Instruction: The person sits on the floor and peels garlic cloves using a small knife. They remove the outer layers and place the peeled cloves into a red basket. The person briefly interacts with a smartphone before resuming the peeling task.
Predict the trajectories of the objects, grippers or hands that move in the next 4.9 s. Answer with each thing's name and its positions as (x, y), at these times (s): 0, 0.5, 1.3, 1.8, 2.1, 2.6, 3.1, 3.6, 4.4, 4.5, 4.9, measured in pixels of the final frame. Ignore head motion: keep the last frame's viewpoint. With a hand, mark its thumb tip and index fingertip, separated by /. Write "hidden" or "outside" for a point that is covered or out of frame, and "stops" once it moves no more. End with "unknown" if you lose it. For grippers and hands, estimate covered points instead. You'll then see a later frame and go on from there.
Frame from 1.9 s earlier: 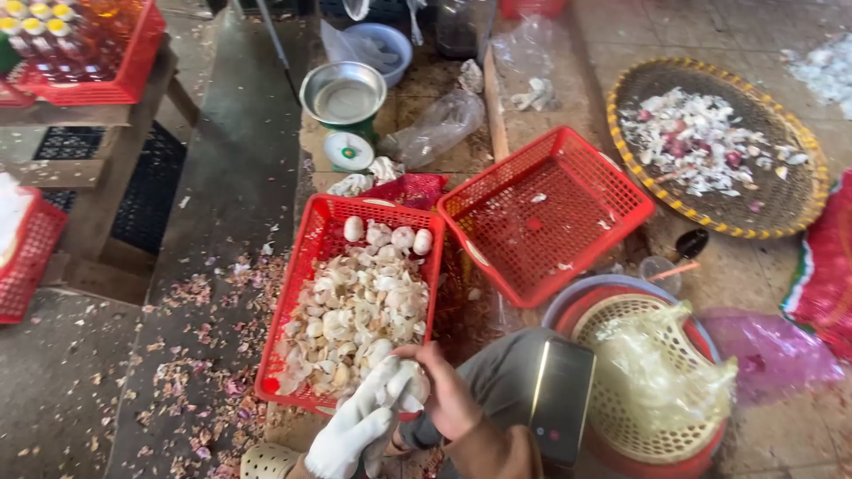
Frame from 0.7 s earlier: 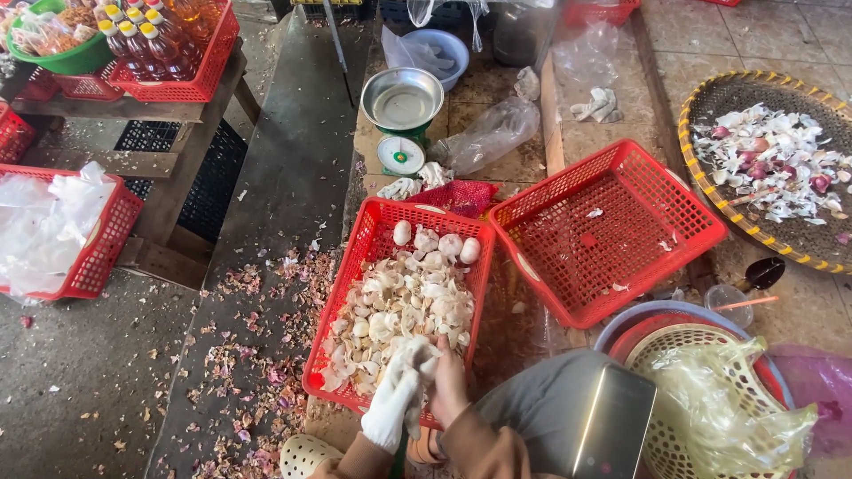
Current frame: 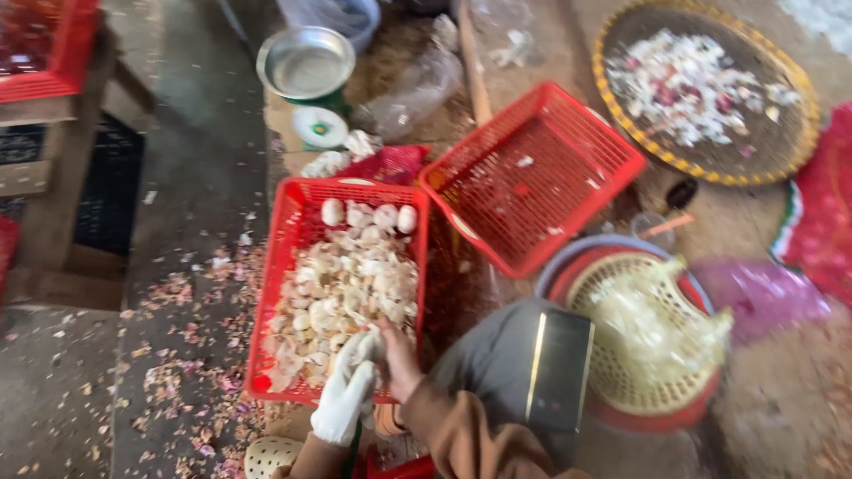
small knife with green handle: (355, 432) (352, 404) (350, 434) (355, 432) (366, 410) (358, 433) (353, 401) (348, 404) (345, 397) (343, 393) (340, 423)
left hand: (371, 365)/(367, 333) (352, 352)/(367, 349) (378, 370)/(374, 334) (374, 366)/(378, 359) (353, 353)/(360, 351) (372, 360)/(376, 346) (334, 358)/(354, 385) (379, 374)/(342, 322) (317, 342)/(330, 366) (317, 342)/(336, 352) (360, 358)/(356, 324)
right hand: (380, 319)/(371, 326) (380, 334)/(376, 322) (387, 330)/(374, 336) (389, 328)/(379, 319) (392, 332)/(390, 321) (396, 325)/(385, 312) (390, 329)/(379, 320) (395, 323)/(374, 325) (381, 339)/(376, 325) (388, 331)/(377, 323) (376, 342)/(373, 326)

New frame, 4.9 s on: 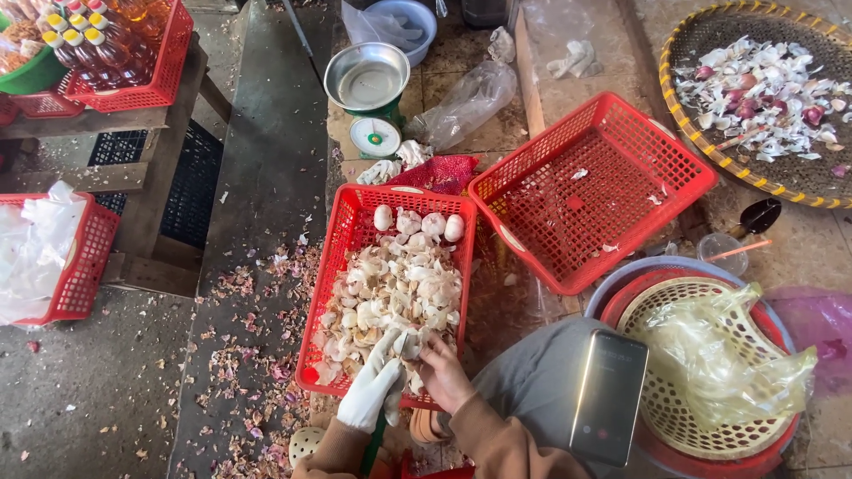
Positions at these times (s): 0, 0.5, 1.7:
small knife with green handle: (379, 423) (392, 399) (389, 418)
left hand: (402, 362)/(399, 328) (366, 344)/(382, 366) (399, 358)/(402, 342)

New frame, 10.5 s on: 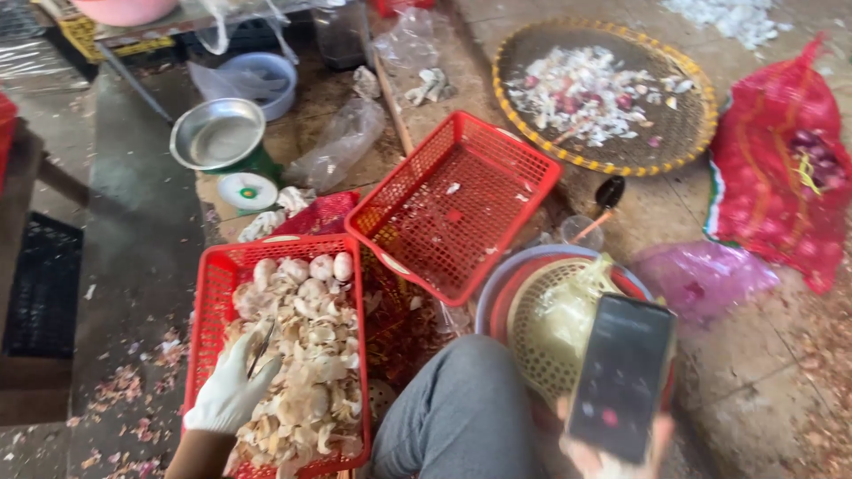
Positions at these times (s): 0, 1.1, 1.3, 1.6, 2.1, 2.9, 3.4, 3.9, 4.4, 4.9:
small knife with green handle: (256, 362) (257, 385) (255, 388) (256, 387) (255, 392) (248, 398) (242, 400) (249, 397) (253, 430) outside
black smartphone: (619, 378) (546, 336) stops
papery white garlic bulb: (616, 468) (570, 399) (573, 395) (582, 394) (595, 413) hidden hidden hidden (461, 376) (278, 382)
left hand: (279, 360)/(257, 331) (279, 386)/(264, 370) (277, 389)/(259, 374) (276, 388)/(260, 374) (274, 393)/(258, 376) (264, 403)/(254, 381) (258, 394)/(253, 386) (267, 399)/(257, 387) (228, 396)/(186, 369) (259, 420)/(261, 373)
right hand: (659, 411)/(586, 387) (556, 353)/(571, 352) (560, 353)/(573, 350) (570, 354)/(570, 349) (591, 377)/(582, 366) (576, 381)/(560, 363) (570, 385)/(546, 362) (565, 381)/(546, 362) (484, 332)/(461, 339) (297, 377)/(283, 360)

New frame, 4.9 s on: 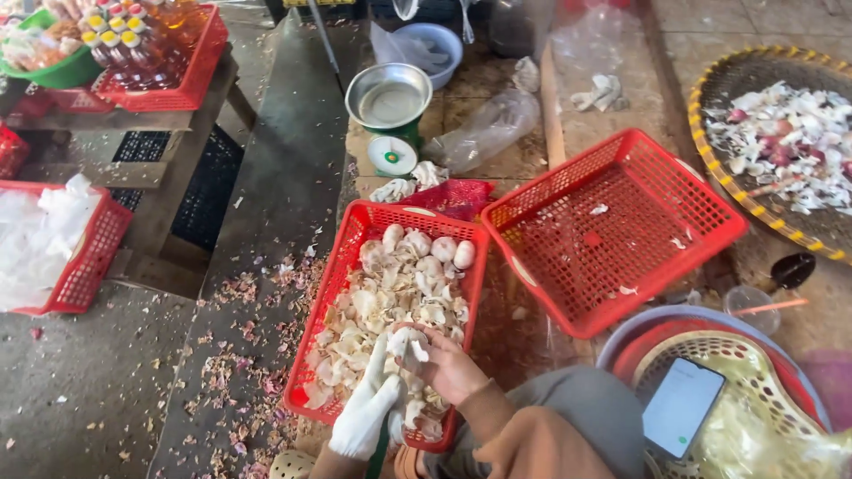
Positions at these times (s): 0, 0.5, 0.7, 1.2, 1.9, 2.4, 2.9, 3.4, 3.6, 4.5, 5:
small knife with green handle: (382, 432) (398, 426) (414, 411) (397, 426) (411, 428) (380, 416) (393, 434) (390, 431) (397, 430) (382, 394) hidden
papery white garlic bulb: (406, 345) (410, 342) (422, 347) (409, 349) (420, 362) (414, 342) (406, 348) (414, 345) (419, 349) hidden hidden
smooth white garlic bulb: (463, 254) (463, 254) (463, 254) (463, 254) (463, 254) (463, 254) (463, 254) (463, 254) (463, 254) (465, 252) (427, 341)
left hand: (397, 377)/(395, 331) (405, 363)/(397, 335) (407, 363)/(401, 340) (407, 364)/(405, 336) (406, 356)/(415, 343) (382, 361)/(378, 330) (410, 365)/(405, 334) (401, 359)/(385, 331) (413, 365)/(409, 336) (380, 355)/(372, 325) (413, 379)/(403, 330)
right hand: (418, 345)/(407, 323) (413, 354)/(413, 326) (417, 352)/(421, 332) (409, 358)/(409, 323) (420, 369)/(422, 358) (421, 350)/(419, 321) (413, 347)/(410, 330) (417, 349)/(418, 330) (419, 352)/(417, 342) (472, 270)/(452, 249) (424, 317)/(408, 325)

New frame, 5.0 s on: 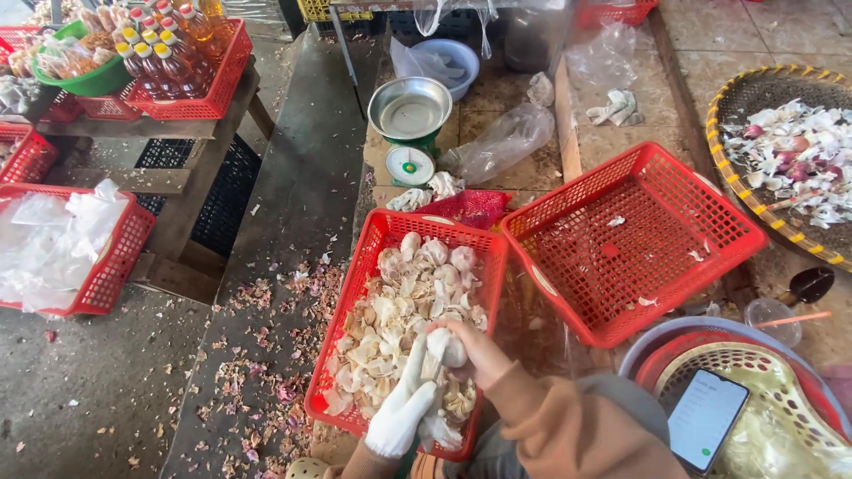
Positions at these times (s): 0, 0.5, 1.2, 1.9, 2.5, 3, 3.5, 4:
small knife with green handle: hidden hidden (426, 432) (389, 405) (397, 395) (401, 391) (400, 391) hidden
smooth white garlic bulb: (447, 347) (454, 363) (440, 361) (428, 366) (422, 368) (434, 356) (432, 359) (434, 340)
left hand: (435, 384)/(424, 336) (441, 382)/(432, 346) (419, 372)/(410, 344) (406, 365)/(404, 347) (408, 365)/(403, 361) (417, 355)/(416, 334) (405, 358)/(405, 350) (421, 356)/(405, 320)
right hand: (445, 323)/(428, 331) (457, 339)/(447, 347) (452, 357)/(445, 337) (414, 368)/(416, 355) (413, 365)/(411, 349) (426, 353)/(424, 341) (426, 341)/(429, 337) (444, 314)/(436, 318)

